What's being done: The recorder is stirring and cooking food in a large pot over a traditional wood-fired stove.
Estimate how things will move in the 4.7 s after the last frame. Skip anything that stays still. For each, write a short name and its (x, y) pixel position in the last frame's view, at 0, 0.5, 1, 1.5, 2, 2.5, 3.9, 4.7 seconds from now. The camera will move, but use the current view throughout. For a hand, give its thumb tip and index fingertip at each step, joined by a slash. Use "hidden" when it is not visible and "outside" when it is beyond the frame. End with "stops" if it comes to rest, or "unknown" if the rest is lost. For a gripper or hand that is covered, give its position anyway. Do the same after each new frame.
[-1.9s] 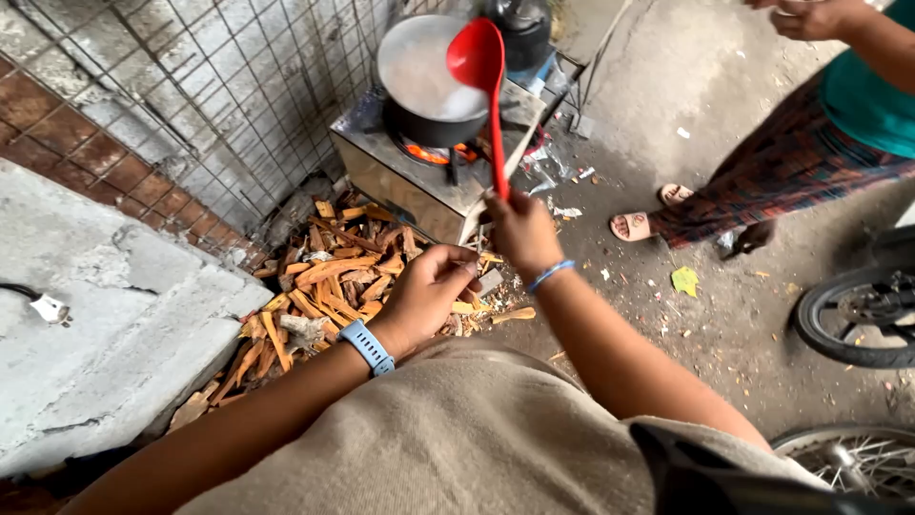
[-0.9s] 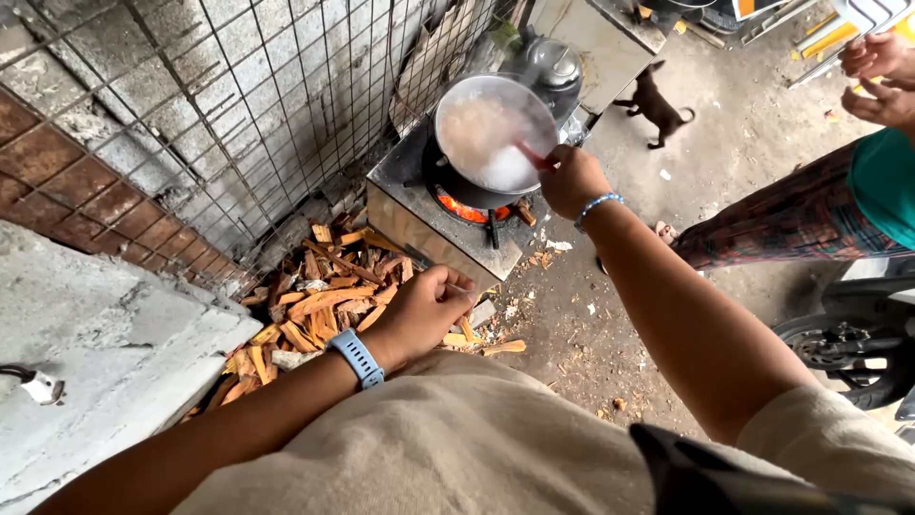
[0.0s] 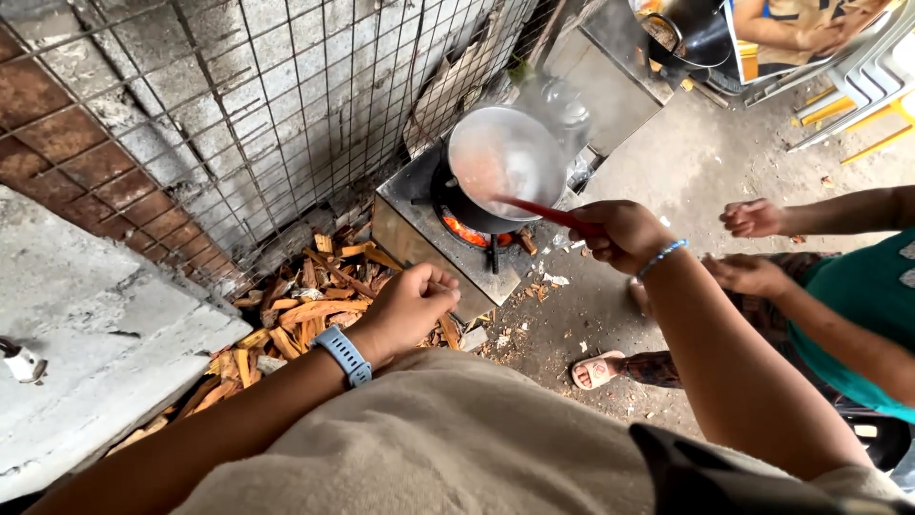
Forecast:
red plastic ladle: (535, 209) (535, 182) (556, 146) (548, 168) (550, 214) (536, 186) (537, 223) (545, 193)
left hand: (458, 295)/(453, 290) (463, 296)/(457, 291) (468, 301)/(462, 289) (472, 302)/(466, 285) (478, 302)/(470, 294) (472, 276)/(472, 288) (475, 287)/(470, 299) (477, 287)/(474, 300)
right hand: (583, 211)/(567, 220) (603, 204)/(592, 209) (605, 189)/(605, 166) (590, 197)/(582, 186) (582, 216)/(579, 215) (605, 209)/(593, 211) (568, 230)/(564, 231) (618, 217)/(599, 222)

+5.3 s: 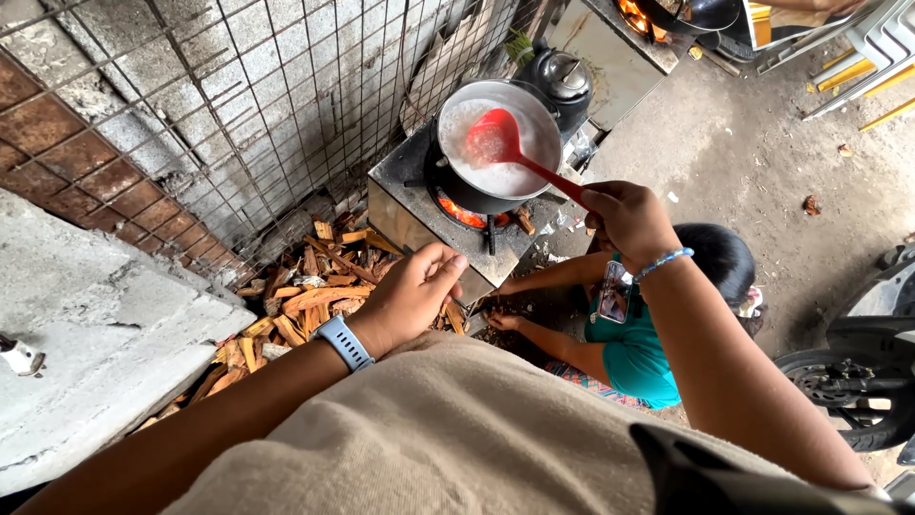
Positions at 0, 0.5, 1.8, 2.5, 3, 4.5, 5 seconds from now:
red plastic ladle: (532, 164) (543, 146) (538, 168) stops
left hand: (463, 261)/(463, 273) (464, 265)/(459, 278) (457, 285)/(451, 289) (461, 288)/(453, 294) stops
right hand: (588, 194)/(577, 194) (596, 191)/(591, 184) (533, 261)/(543, 267) (524, 266)/(528, 278) stops

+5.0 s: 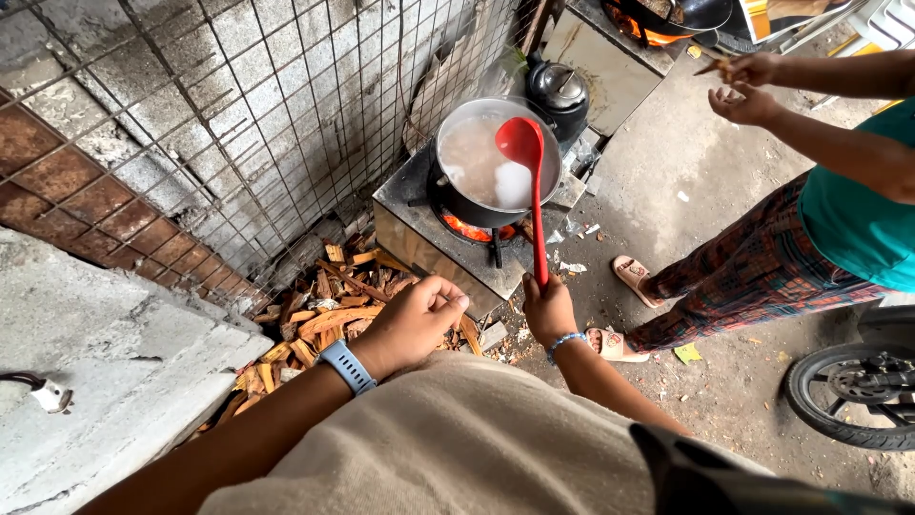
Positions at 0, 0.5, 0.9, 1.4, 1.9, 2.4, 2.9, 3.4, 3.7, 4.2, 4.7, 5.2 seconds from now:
red plastic ladle: (536, 183) (534, 182) (534, 183) (535, 182) (546, 149) (527, 148) (541, 182) (521, 205) (515, 192) (537, 186) (555, 161) (532, 148)
right hand: (524, 275)/(527, 285) (524, 276)/(527, 286) (523, 276)/(526, 287) (524, 275)/(527, 285) (568, 228)/(579, 219) (578, 185)/(560, 163) (580, 212)/(576, 204) (547, 201)/(550, 217) (578, 198)/(572, 212) (605, 203)/(591, 205) (618, 198)/(605, 188) (583, 200)/(571, 174)

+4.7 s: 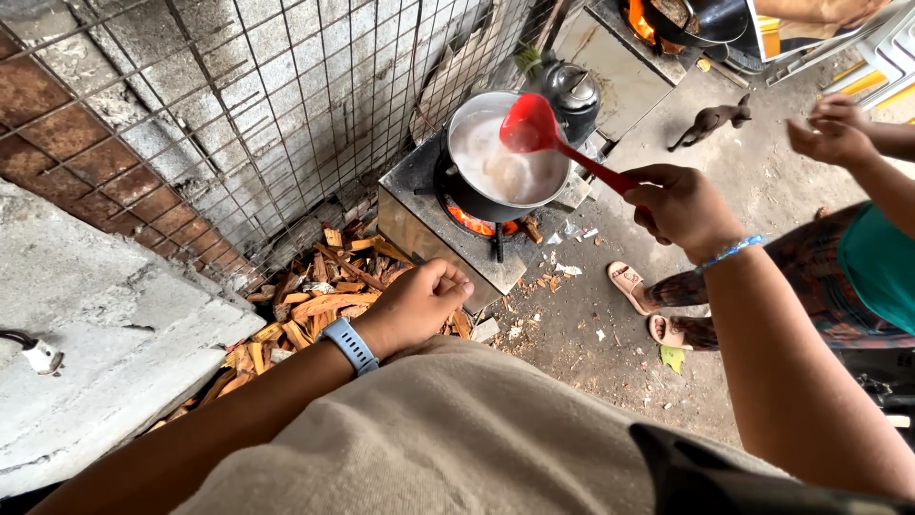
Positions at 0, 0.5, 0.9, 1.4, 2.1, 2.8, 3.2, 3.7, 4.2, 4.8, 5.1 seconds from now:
red plastic ladle: (569, 152) (547, 136) (517, 147) (511, 185) (491, 178) (492, 163) (514, 192) (533, 191) (550, 169) (530, 175) (525, 188)
left hand: (469, 290)/(462, 289) (471, 288)/(463, 289) (470, 290)/(463, 291) (466, 287)/(457, 289) (479, 296)/(465, 298) (468, 294)/(463, 295) (484, 315)/(479, 314) (506, 342)/(499, 341) (513, 378)/(506, 379) (503, 358)/(496, 358) (498, 351)/(490, 350)
right hand: (629, 194)/(616, 184) (593, 194)/(584, 167) (548, 184)/(539, 169) (544, 217)/(540, 208) (512, 206)/(509, 203) (516, 195)/(512, 191) (538, 227)/(534, 216) (537, 276)/(547, 301) (537, 246)/(540, 287) (526, 255)/(536, 267) (537, 260)/(553, 267)

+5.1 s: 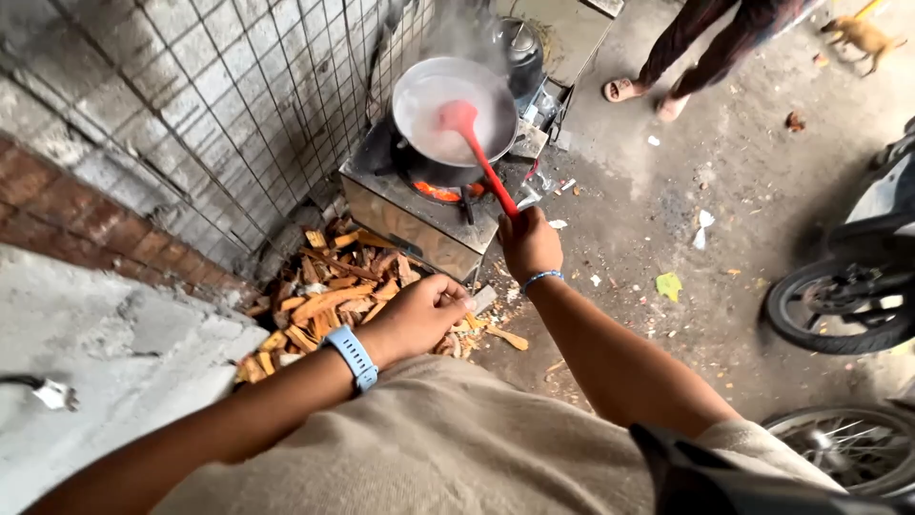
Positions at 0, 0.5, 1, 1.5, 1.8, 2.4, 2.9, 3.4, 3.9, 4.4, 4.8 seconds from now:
red plastic ladle: (478, 150) (494, 138) (508, 124) (454, 111) (447, 109) (469, 109) (478, 115) (503, 131) (501, 152) (499, 134) (496, 133)
left hand: (470, 304)/(466, 306) (491, 306)/(486, 307) (500, 305)/(493, 307) (491, 297)/(483, 298) (486, 303)/(477, 301) (494, 302)/(488, 304) (496, 300)/(488, 300) (492, 297)/(487, 298) (491, 296)/(484, 295) (495, 295)/(488, 297) (499, 295)/(492, 297)
right hand: (502, 217)/(519, 222) (514, 202)/(524, 217) (538, 188)/(551, 198) (481, 171)/(498, 174) (478, 169)/(494, 173) (491, 164)/(495, 185) (503, 180)/(515, 193) (520, 211)/(521, 245) (521, 221)/(519, 242) (527, 208)/(529, 197) (510, 198)/(510, 181)

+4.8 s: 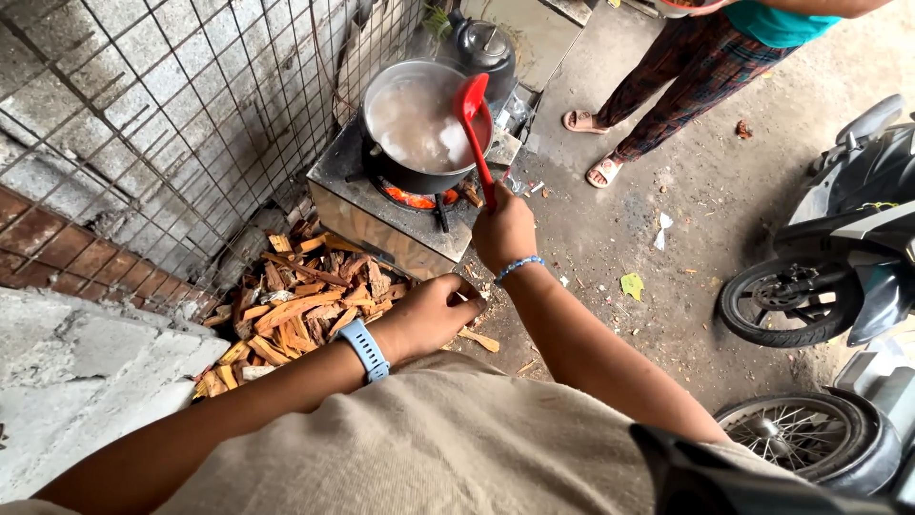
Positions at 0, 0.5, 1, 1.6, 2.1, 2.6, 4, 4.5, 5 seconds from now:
red plastic ladle: (473, 140) (482, 131) (481, 123) (487, 117) (476, 113) (467, 123) (455, 171) (419, 143) (423, 137)
left hand: (484, 304)/(476, 305) (482, 308)/(473, 310) (483, 305)/(476, 305) (480, 301)/(470, 302) (480, 301)/(471, 301) (478, 300)/(471, 301) (474, 304)/(466, 307) (468, 300)/(461, 304) (456, 297)/(449, 300)
right hand: (490, 205)/(489, 187) (496, 201)/(496, 179) (494, 195)/(496, 179) (501, 187)/(500, 170) (491, 175)/(492, 164) (485, 170)/(492, 163) (484, 185)/(490, 181) (443, 171)/(444, 162) (443, 158)/(447, 158)

